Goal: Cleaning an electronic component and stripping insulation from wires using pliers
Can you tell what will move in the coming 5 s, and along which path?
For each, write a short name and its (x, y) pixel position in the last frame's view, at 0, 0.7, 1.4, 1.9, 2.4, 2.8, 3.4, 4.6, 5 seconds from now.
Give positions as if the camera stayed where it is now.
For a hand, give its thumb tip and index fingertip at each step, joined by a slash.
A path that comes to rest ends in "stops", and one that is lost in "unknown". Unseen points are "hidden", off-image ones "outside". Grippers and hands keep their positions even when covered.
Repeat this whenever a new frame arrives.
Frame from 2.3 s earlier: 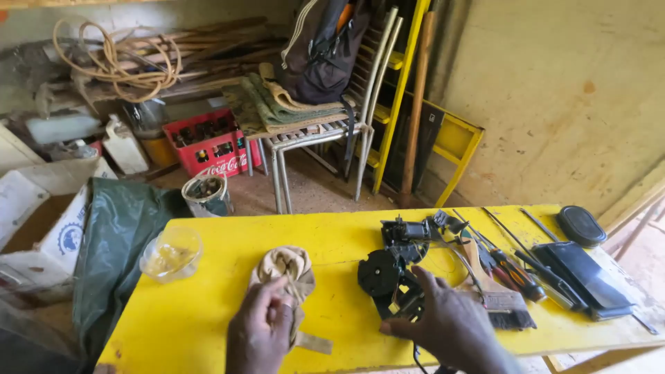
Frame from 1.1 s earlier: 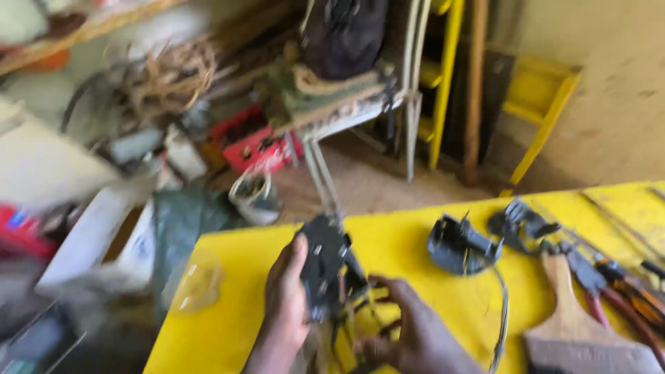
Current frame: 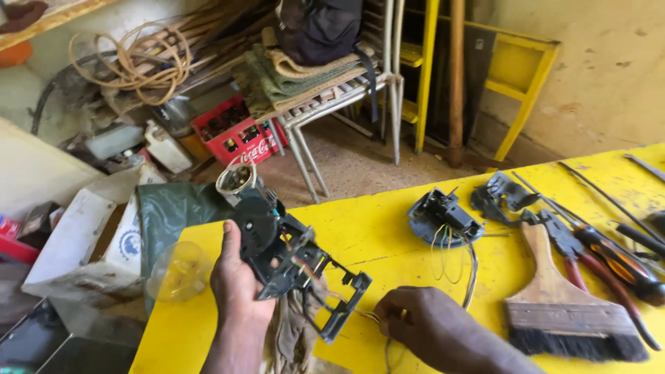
black plastic mechanism with disc and hinged frame: (286, 260) (270, 231) (299, 233) (299, 235) (289, 230) (293, 233) (295, 237) (325, 247) (326, 245)
tan cleaning cloth: (294, 332) (294, 332) (294, 332) (294, 332) (294, 332) (290, 329) (297, 315) (321, 329) (323, 329)
left hand: (228, 223)/(253, 227) (209, 212)/(242, 192) (261, 211)/(288, 197) (260, 213)/(282, 203) (252, 210)/(273, 198) (256, 211)/(274, 201) (259, 208)/(271, 202) (307, 220)/(311, 221) (308, 222)/(311, 218)
right hand: (386, 324)/(381, 323) (332, 276)/(334, 284) (369, 267)/(345, 274) (374, 260)/(344, 271) (355, 263)/(365, 273) (298, 331)/(309, 308) (341, 320)/(351, 328) (350, 265)/(358, 280) (343, 271)/(346, 276)

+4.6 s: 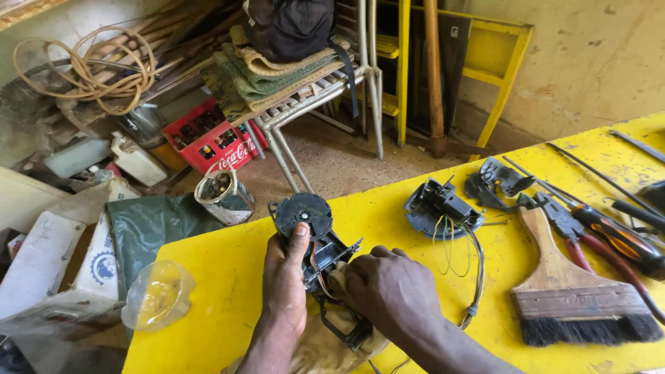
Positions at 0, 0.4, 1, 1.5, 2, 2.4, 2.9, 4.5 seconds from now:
black plastic mechanism with disc and hinged frame: (322, 255) (324, 253) (290, 245) (270, 240) (276, 245) (271, 241) (286, 253) (280, 274)
tan cleaning cloth: (327, 345) (329, 344) (345, 339) (325, 347) (325, 347) (325, 347) (402, 338) (234, 362)
left hand: (301, 227)/(305, 228) (303, 229)/(304, 225) (253, 217)/(261, 212) (220, 224)/(230, 207) (221, 224)/(249, 200) (217, 226)/(234, 203) (248, 226)/(263, 234) (209, 361)/(231, 299)
right hand: (351, 271)/(361, 286) (345, 278)/(348, 283) (388, 278)/(404, 291) (363, 295)/(356, 282) (349, 295)/(353, 296) (351, 296)/(349, 297) (486, 181)/(493, 233) (280, 370)/outside

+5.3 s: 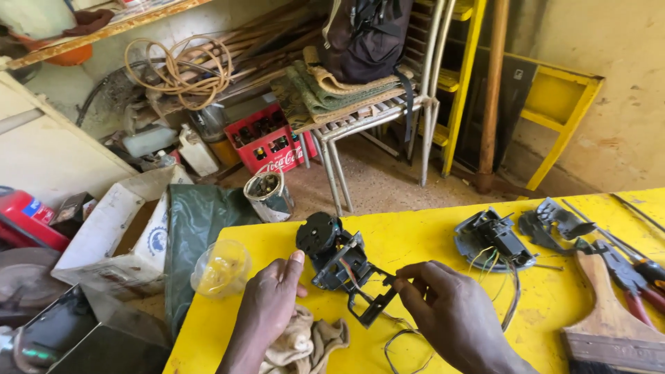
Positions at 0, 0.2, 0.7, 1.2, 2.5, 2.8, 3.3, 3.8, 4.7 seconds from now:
black plastic mechanism with disc and hinged frame: (341, 263) (348, 264) (354, 260) (359, 257) (366, 262) (365, 260) (370, 260) stops
tan cleaning cloth: (301, 343) (301, 343) (315, 340) (335, 321) (324, 324) (321, 326) (322, 326) (330, 324) (328, 325)
left hand: (301, 250)/(308, 283) (322, 241)/(309, 288) (322, 338)/(318, 304) (347, 304)/(348, 309) (354, 233)/(339, 223) (355, 233)/(341, 224) (359, 234)/(344, 223) (363, 236)/(351, 225) (366, 238)/(354, 224)
right hand: (398, 286)/(397, 281) (388, 287)/(395, 265) (409, 274)/(407, 263) (366, 335)/(369, 304) (364, 355)/(354, 306) (351, 338)/(345, 297) (344, 313)/(353, 309) (351, 310)/(358, 308) (348, 336)/(375, 277)

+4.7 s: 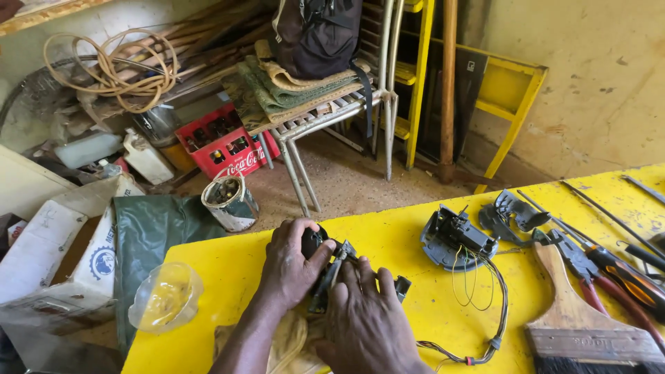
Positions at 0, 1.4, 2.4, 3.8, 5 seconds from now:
black plastic mechanism with disc and hinged frame: (337, 266) (340, 271) (337, 283) (317, 251) (297, 261)
tan cleaning cloth: (293, 343) (295, 340) (309, 344) (307, 337) (307, 337)
left hand: (329, 243)/(316, 229) (329, 244)/(318, 231) (326, 240)/(314, 222) (270, 219)/(324, 209) (252, 215)/(293, 198)
right hand: (316, 350)/(340, 284) (332, 328)/(340, 294) (331, 334)/(328, 330) (328, 309)/(353, 259) (298, 345)/(343, 289)

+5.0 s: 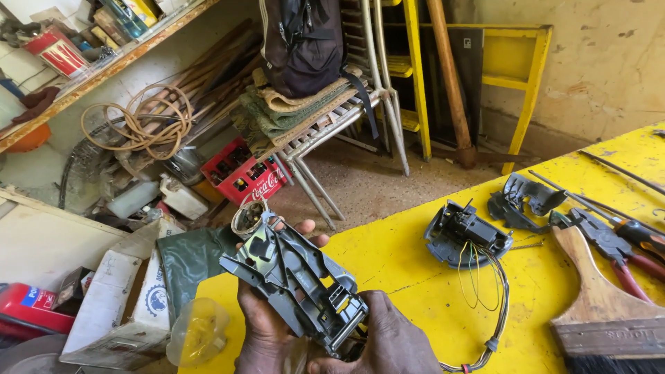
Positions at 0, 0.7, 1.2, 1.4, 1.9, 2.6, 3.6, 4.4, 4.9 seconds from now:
black plastic mechanism with disc and hinged frame: (299, 286) (298, 283) (310, 268) (313, 270) (315, 266) (313, 273) (320, 283) (317, 271) (339, 273)
left hand: (244, 250)/(280, 227) (248, 253)/(280, 227) (249, 246)/(286, 241) (252, 243)/(271, 247) (261, 249)/(266, 254) (255, 251)/(252, 247) (267, 247)/(273, 244) (285, 248)/(295, 252) (312, 268)/(282, 230)
right hand: (313, 368)/(355, 305) (316, 354)/(350, 320) (337, 294)/(356, 292) (341, 302)/(343, 276) (354, 286)/(343, 299) (362, 292)/(344, 325) (356, 297)/(374, 320) (350, 316)/(331, 303) (386, 303)/(363, 298)

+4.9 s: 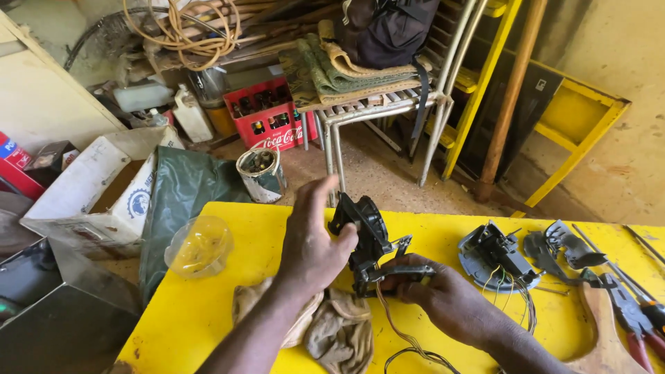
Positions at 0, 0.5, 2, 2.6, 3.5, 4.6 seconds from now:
left hand: (352, 232)/(336, 185) (389, 273)/(363, 216) (390, 273)/(367, 218) (389, 272)/(368, 217) stops
right hand: (402, 292)/(381, 280) (420, 259)/(413, 259) (436, 262)/(417, 249) (428, 266)/(418, 227) (439, 266)/(428, 255) (435, 258)/(426, 252)

